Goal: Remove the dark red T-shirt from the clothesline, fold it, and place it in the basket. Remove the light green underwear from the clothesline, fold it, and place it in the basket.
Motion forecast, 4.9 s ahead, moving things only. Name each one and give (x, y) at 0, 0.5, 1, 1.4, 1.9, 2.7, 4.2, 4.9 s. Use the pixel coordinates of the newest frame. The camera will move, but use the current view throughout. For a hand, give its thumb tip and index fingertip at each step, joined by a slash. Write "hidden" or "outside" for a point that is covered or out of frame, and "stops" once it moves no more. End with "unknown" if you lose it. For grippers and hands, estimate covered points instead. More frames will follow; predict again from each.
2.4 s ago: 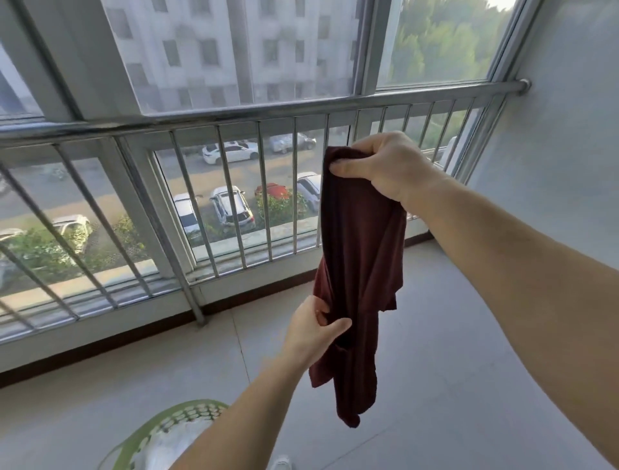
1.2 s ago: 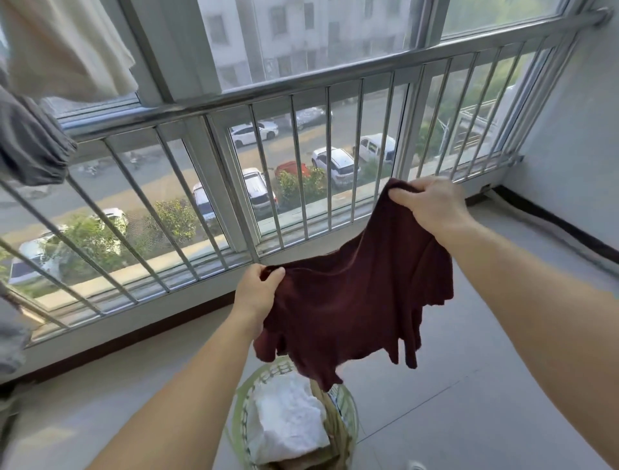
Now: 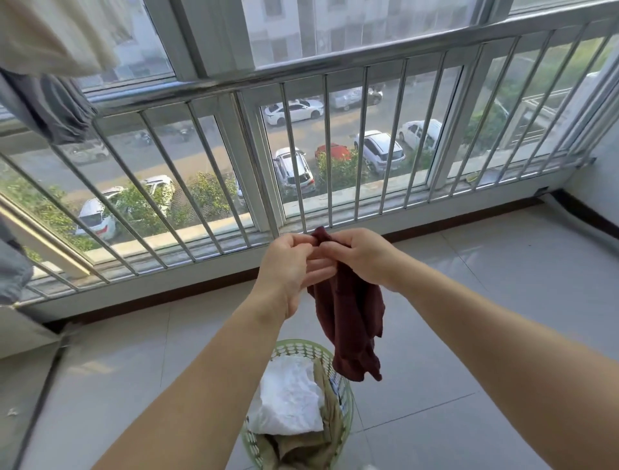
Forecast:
dark red T-shirt: (348, 305) (357, 299) (314, 326) (280, 330) (264, 318) (302, 400) (268, 411) hidden
left hand: (311, 247)/(321, 242) (322, 285)/(323, 272) (293, 324)/(290, 310) (248, 314)/(252, 310) (245, 307)/(247, 310) (271, 440)/(279, 442) (271, 269)/(281, 245) unknown
right hand: (318, 244)/(318, 260) (338, 236)/(336, 246) (350, 258)/(345, 268) (319, 285)/(313, 292) (290, 293)/(287, 287) (325, 434)/(315, 427) (297, 263)/(293, 262) unknown

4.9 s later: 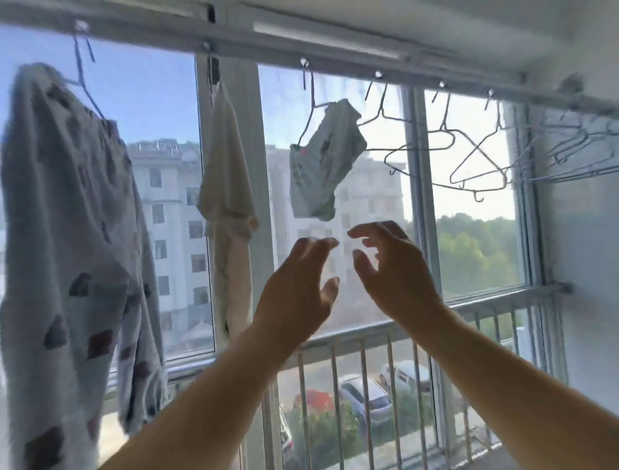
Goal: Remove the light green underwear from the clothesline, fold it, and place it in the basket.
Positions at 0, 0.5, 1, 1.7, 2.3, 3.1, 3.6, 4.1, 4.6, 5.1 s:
light green printed underwear: (324, 160) (324, 160) (323, 159) (358, 165) (366, 176) (335, 244) (334, 234) (358, 228) (367, 243) (352, 325)
blue wire hanger: (314, 109) (314, 109) (312, 100) (335, 98) (345, 103) (307, 98) stops
left hand: (344, 277)/(341, 237) (331, 149)/(319, 112) (307, 106)/(314, 75) (332, 121)/(362, 111) (342, 114)/(372, 86) (305, 251)/(321, 223) (283, 189)/(287, 173) (314, 149)/(315, 144) (322, 154)/(333, 162) (288, 253)/(296, 267)
right hand: (349, 247)/(347, 228) (335, 116)/(337, 95) (327, 119)/(321, 105) (363, 133)/(376, 132) (379, 145)/(370, 150) (358, 233)/(344, 235) (350, 192)/(346, 186) (376, 184)/(367, 175) (379, 194)/(369, 190) (387, 278)/(378, 270)

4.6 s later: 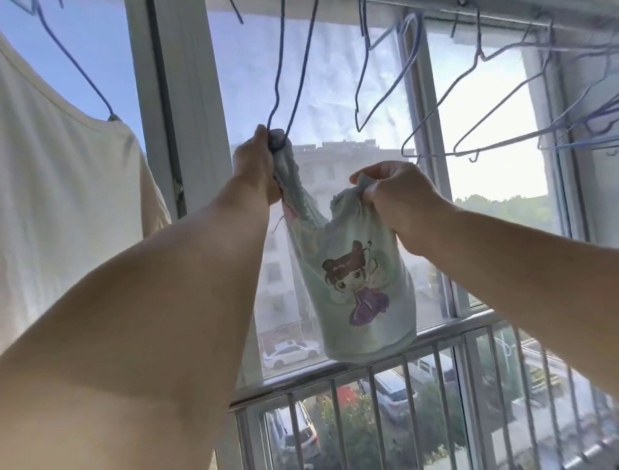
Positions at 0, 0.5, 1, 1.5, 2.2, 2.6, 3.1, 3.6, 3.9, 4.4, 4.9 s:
light green printed underwear: (348, 271) outside outside outside outside outside outside hidden hidden hidden outside
left hand: (267, 130)/(283, 140) (227, 292)/(243, 312) outside outside outside outside outside outside outside outside outside
right hand: (363, 186)/(345, 180) (388, 329)/(370, 317) outside outside outside outside outside outside outside outside outside

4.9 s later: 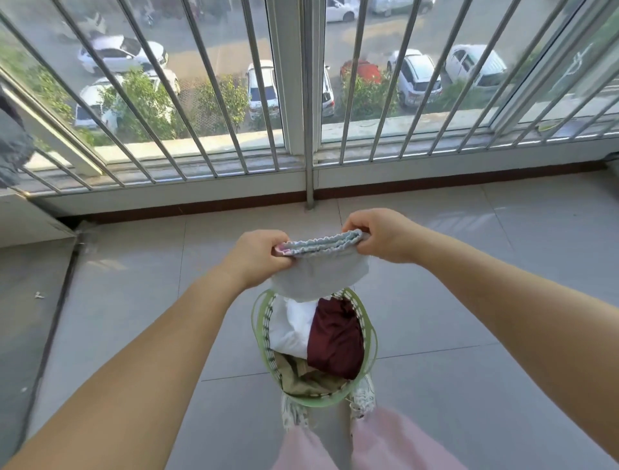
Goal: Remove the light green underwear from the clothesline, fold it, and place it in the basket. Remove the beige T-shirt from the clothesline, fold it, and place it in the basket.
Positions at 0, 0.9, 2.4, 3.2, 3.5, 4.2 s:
light green printed underwear: (319, 268) (297, 337) (305, 366) (265, 386) hidden hidden
left hand: (291, 257)/(288, 257) (281, 357)/(286, 352) (296, 354)/(301, 347) (261, 203)/(266, 188) (227, 22)/outside unknown
right hand: (357, 242)/(343, 241) (323, 340)/(312, 339) (314, 354)/(310, 351) (315, 202)/(311, 201) (301, 8)/outside unknown

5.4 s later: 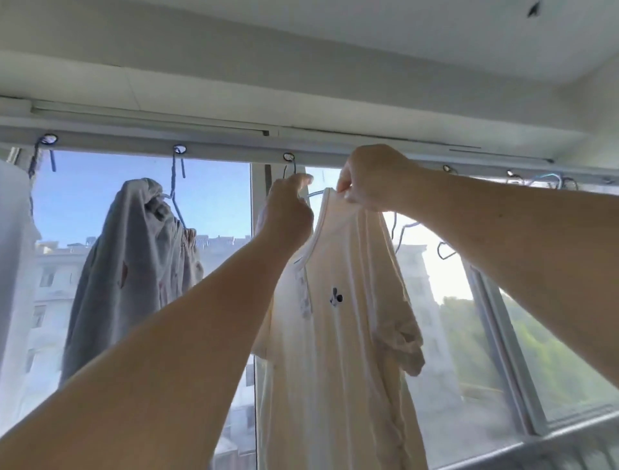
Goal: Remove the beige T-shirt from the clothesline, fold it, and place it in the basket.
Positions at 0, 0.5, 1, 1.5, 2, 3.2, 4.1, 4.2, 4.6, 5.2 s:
beige T-shirt: (339, 339) (364, 330) (376, 352) (383, 381) (388, 393) outside outside outside hidden outside
light blue wire hanger: (298, 199) (315, 198) (345, 206) (341, 179) (341, 179) hidden hidden hidden hidden hidden
left hand: (294, 197)/(310, 173) (341, 186)/(351, 175) (348, 186)/(351, 172) (281, 271)/(283, 240) (306, 273)/(315, 272) (318, 469)/outside outside outside outside unknown
right hand: (347, 184)/(345, 184) (401, 167)/(392, 170) (387, 218)/(399, 234) (374, 240)/(381, 251) (380, 257)/(386, 267) (462, 469)/outside outside outside outside outside

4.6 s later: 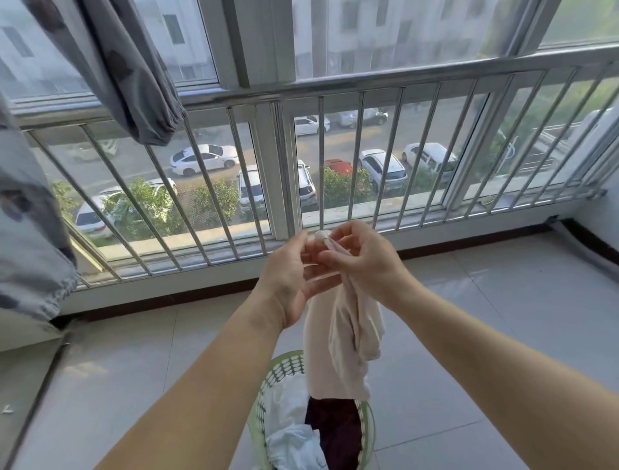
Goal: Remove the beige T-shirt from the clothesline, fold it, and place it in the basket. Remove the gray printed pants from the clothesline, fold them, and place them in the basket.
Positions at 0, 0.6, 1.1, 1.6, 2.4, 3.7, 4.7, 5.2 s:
beige T-shirt: (340, 325) (336, 312) (324, 330) (321, 343) (319, 347) (314, 399) hidden hidden
left hand: (308, 230)/(339, 248) (326, 292)/(308, 279) (323, 300)/(320, 281) (293, 338)/(296, 334) (293, 362)/(298, 359) (293, 394)/(298, 379) (195, 123)/(201, 105) outside
right hand: (315, 250)/(326, 242) (352, 249)/(350, 240) (379, 253)/(368, 261) (353, 300)/(342, 303) (340, 346)/(335, 345) (338, 389)/(333, 382) (198, 118)/(194, 121) outside

